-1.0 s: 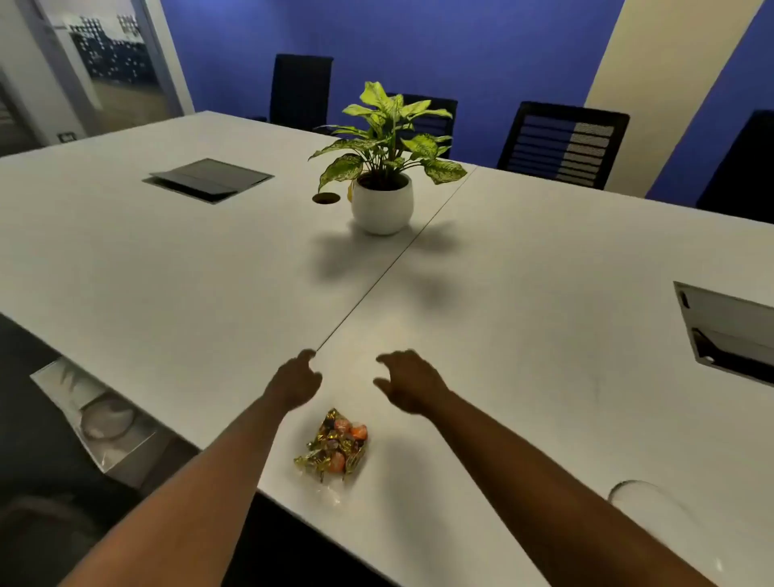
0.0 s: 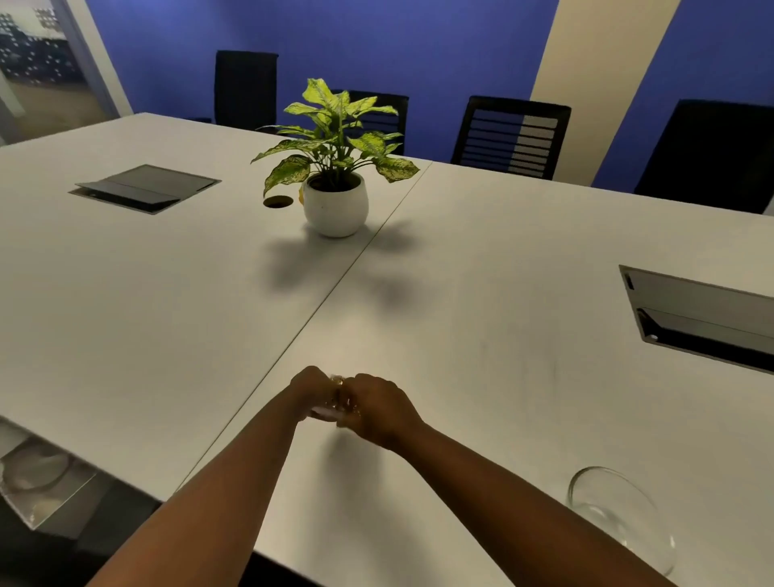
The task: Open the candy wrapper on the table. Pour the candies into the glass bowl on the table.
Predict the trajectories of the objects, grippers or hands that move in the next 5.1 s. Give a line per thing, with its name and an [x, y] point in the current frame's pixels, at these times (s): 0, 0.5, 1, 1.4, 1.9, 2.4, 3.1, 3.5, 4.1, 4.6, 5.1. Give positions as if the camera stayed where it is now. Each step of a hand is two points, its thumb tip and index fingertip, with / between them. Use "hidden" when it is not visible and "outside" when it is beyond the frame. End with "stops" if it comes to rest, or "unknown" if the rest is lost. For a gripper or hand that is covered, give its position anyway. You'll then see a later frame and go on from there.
clear plastic candy bag: [335, 401] [424, 377] [514, 376] [541, 393] [551, 410] [552, 409] [565, 400] [565, 409] [573, 398] [634, 418] [634, 474]
gold and orange wrapped candies: [342, 397] [430, 383] [509, 384] [534, 402] [545, 420] [545, 419] [555, 411] [555, 416] [562, 408] [631, 425] [631, 474]
left hand: [337, 393]/[335, 399] [423, 377]/[420, 371] [494, 335]/[488, 351] [540, 362]/[542, 383] [544, 373]/[543, 391] [541, 375]/[547, 400] [544, 386]/[548, 400] [547, 391]/[538, 402] [556, 369]/[559, 383] [602, 389]/[608, 393] [589, 471]/[616, 455]
right hand: [334, 419]/[340, 399] [431, 374]/[428, 371] [509, 361]/[509, 364] [544, 372]/[548, 379] [535, 388]/[552, 380] [547, 390]/[545, 392] [562, 383]/[563, 391] [601, 385]/[590, 386] [604, 376]/[590, 389] [637, 406]/[620, 411] [628, 465]/[629, 443]

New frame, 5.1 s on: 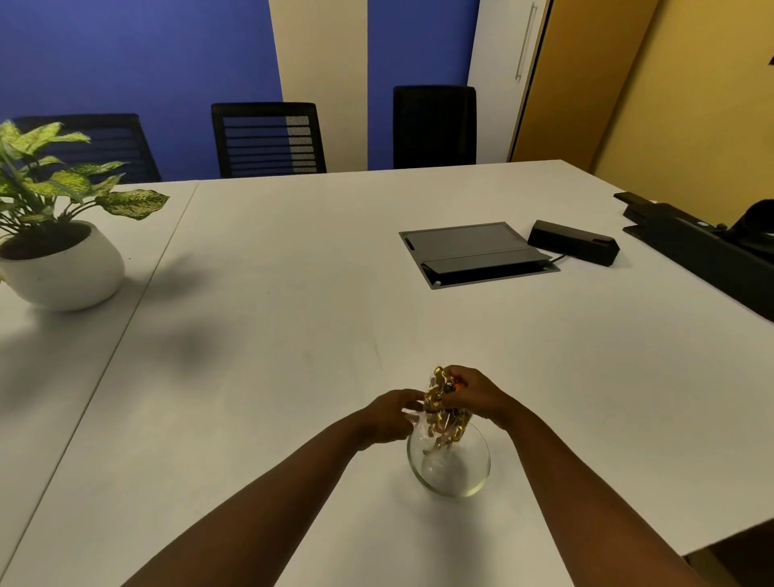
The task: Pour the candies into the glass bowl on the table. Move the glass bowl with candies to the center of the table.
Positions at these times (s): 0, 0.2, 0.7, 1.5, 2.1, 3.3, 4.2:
clear plastic candy bag: [440, 413] [445, 423] [447, 420] [358, 400] [340, 464] [335, 462] hidden
gold and orange wrapped candies: [444, 410] [446, 426] [445, 455] [445, 455] [444, 459] [337, 352] [312, 265]
small glass bowl: [449, 459] [449, 459] [449, 459] [449, 459] [449, 456] [339, 351] [311, 260]
left hand: [412, 430]/[429, 401] [416, 435]/[430, 410] [420, 426]/[427, 410] [329, 415]/[347, 411] [307, 478]/[316, 474] [305, 333]/[335, 351] [286, 256]/[298, 267]
right hand: [438, 406]/[433, 387] [442, 419]/[436, 400] [455, 408]/[444, 402] [452, 409]/[447, 393] [452, 423]/[442, 423] [355, 331]/[352, 335] [331, 261]/[334, 256]

